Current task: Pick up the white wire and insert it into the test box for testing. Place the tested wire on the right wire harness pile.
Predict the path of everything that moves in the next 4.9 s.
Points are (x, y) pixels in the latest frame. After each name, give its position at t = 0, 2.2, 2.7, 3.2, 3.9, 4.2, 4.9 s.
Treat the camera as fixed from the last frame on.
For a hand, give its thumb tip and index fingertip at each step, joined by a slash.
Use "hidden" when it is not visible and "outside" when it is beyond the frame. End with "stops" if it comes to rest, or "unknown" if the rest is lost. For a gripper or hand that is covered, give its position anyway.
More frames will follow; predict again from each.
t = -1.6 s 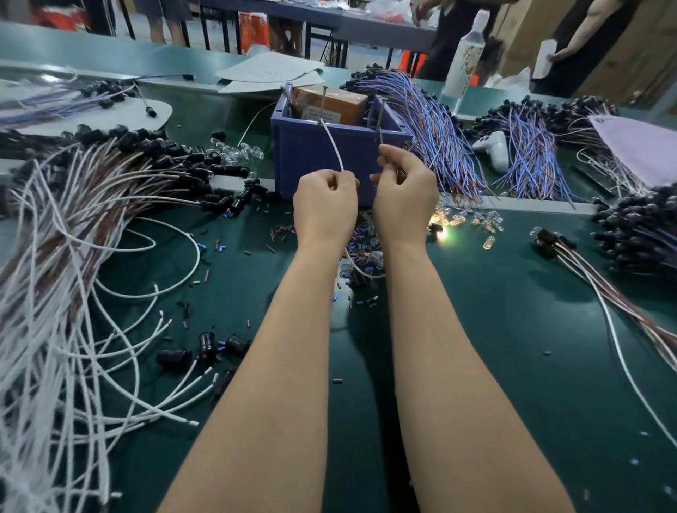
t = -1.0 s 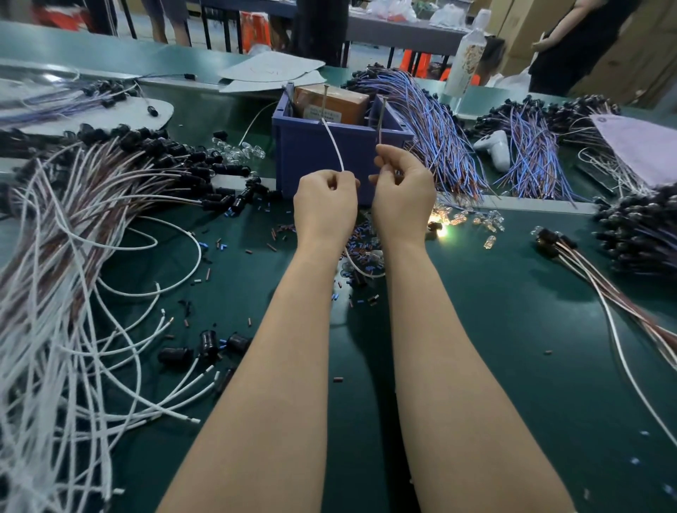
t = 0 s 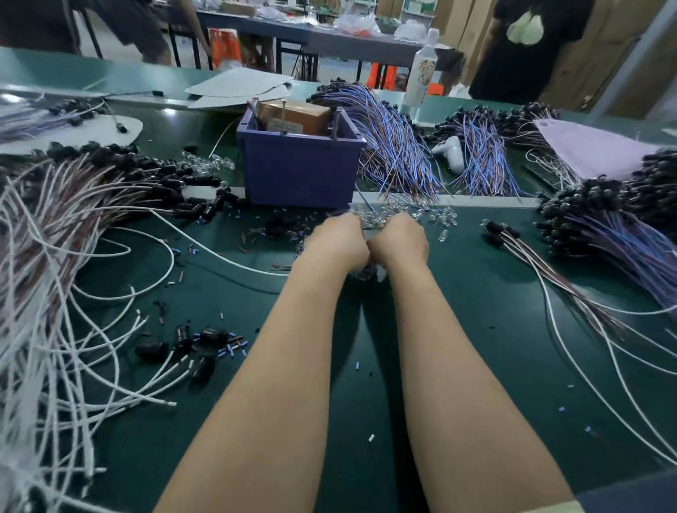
white and brown wire with black bulb socket: (277, 274) hidden (596, 305) hidden hidden hidden hidden
white and brown wire with black bulb socket: hidden hidden hidden hidden hidden (281, 194) (322, 192)

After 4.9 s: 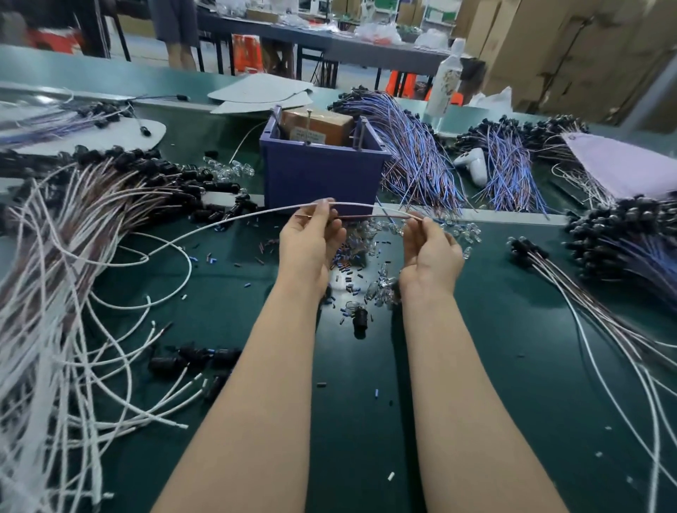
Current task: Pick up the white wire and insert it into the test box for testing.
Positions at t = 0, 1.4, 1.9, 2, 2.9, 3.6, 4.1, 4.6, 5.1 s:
white and brown wire with black bulb socket: (344, 204) (383, 216) (400, 220) (405, 218) (370, 213) (365, 254) (343, 272) stops
left hand: (325, 203)/(332, 203) (325, 220)/(337, 230) (277, 214)/(276, 209) (273, 210)/(278, 206) (342, 198)/(358, 214) (273, 166)/(293, 175) (311, 174)/(330, 198) (319, 171)/(336, 192) (320, 172)/(335, 191)
right hand: (422, 220)/(431, 226) (425, 210)/(415, 219) (463, 216)/(449, 226) (473, 218)/(458, 225) (409, 211)/(403, 217) (404, 176)/(405, 180) (382, 184)/(381, 163) (371, 189)/(362, 171) (373, 187)/(363, 169)

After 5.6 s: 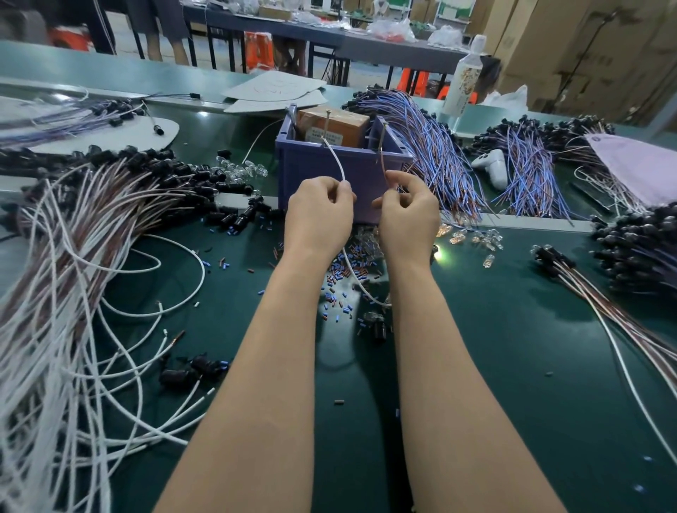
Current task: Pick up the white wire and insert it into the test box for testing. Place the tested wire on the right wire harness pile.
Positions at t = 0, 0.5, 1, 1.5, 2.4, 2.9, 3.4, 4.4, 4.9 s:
white and brown wire with black bulb socket: (362, 287) (363, 283) (368, 275) (361, 265) (311, 266) (423, 203) (668, 196) hidden hidden
left hand: (343, 176)/(356, 197) (338, 175)/(353, 200) (360, 161)/(367, 187) (341, 97)/(297, 63) (371, 266)/(369, 256) (420, 76)/(420, 80) (648, 173)/(618, 174) (317, 170)/(322, 155) (64, 177)/(58, 161)
right hand: (393, 192)/(384, 173) (391, 194)/(381, 188) (416, 256)/(425, 247) (445, 210)/(444, 208) (420, 254)/(408, 243) (451, 124)/(405, 145) outside (353, 217)/(347, 216) unknown

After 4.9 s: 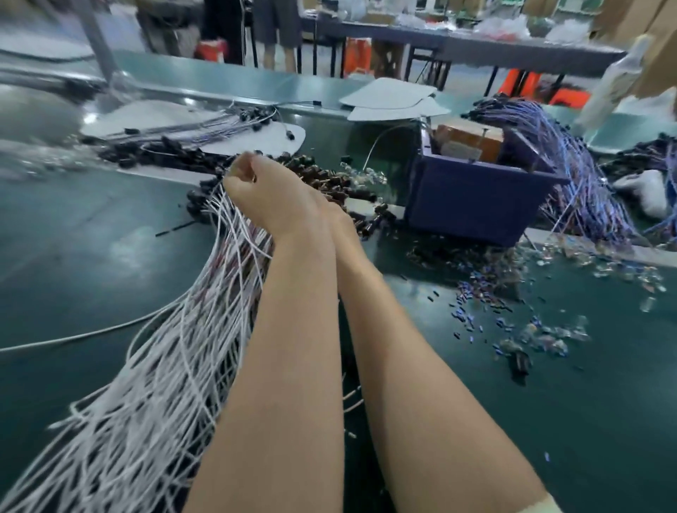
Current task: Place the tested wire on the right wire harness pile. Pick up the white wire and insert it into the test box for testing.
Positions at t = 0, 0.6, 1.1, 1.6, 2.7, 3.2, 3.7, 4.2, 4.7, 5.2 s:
white and brown wire with black bulb socket: hidden hidden hidden (351, 181) (508, 248) (507, 244) (544, 244) (543, 249) (548, 256) (559, 266)
left hand: (253, 180)/(251, 167) (279, 177)/(273, 159) (291, 181)/(290, 161) (374, 151)/(408, 191) (501, 237)/(523, 253) (491, 232)/(513, 250) (452, 234)/(463, 240) (449, 230)/(462, 242) (424, 232)/(447, 232) (435, 219)/(408, 207)

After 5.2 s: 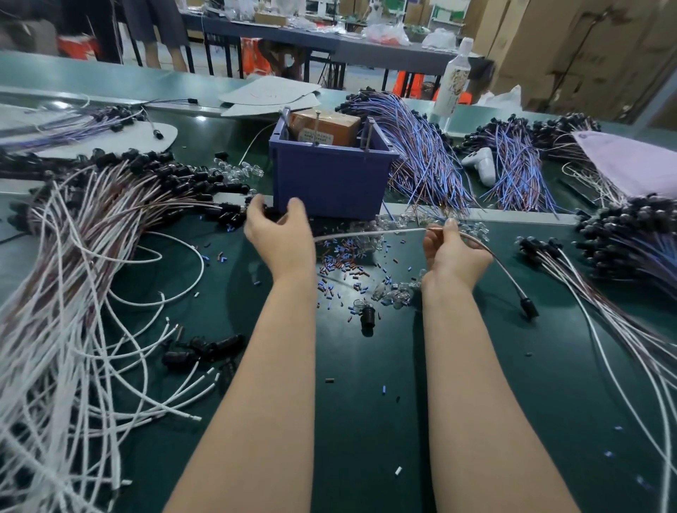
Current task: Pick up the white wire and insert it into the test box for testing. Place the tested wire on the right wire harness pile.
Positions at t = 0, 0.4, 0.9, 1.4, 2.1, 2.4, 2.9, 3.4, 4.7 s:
white and brown wire with black bulb socket: (407, 231) (427, 232) (410, 221) (369, 223) (347, 285) (350, 294) (349, 295) (330, 291) (606, 348)
left hand: (289, 200)/(267, 193) (420, 230)/(418, 249) (416, 233)/(432, 200) (345, 183)/(341, 178) (303, 180)/(329, 191) (318, 186)/(341, 198) (321, 185)/(343, 199) (259, 175)/(258, 172) (555, 233)/(563, 256)
right hand: (447, 221)/(458, 234) (448, 222)/(457, 225) (407, 226)/(405, 224) (380, 242)/(377, 245) (386, 190)/(389, 165) (377, 192)/(372, 171) (375, 189)/(367, 169) (412, 229)/(400, 221) (585, 251)/(576, 236)

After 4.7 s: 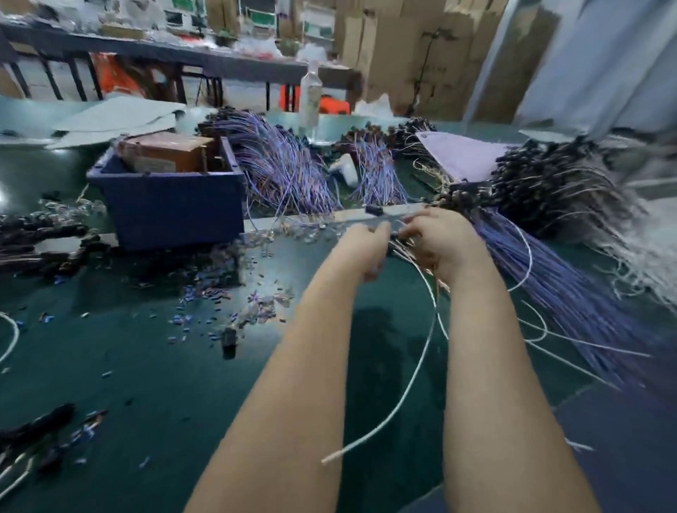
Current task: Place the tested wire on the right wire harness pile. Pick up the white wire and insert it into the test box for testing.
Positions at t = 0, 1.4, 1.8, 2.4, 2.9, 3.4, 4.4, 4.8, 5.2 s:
white and brown wire with black bulb socket: hidden hidden hidden (107, 244) (142, 247) (157, 245) (181, 239) (192, 224) (185, 229)
left hand: (384, 226)/(389, 244) outside outside (178, 198)/(201, 245) (183, 232)/(197, 233) (174, 231)/(187, 234) (185, 235)/(194, 237) (180, 225)/(180, 230) (172, 229)/(170, 233)
right hand: (409, 236)/(398, 226) (74, 277)/(58, 263) unknown

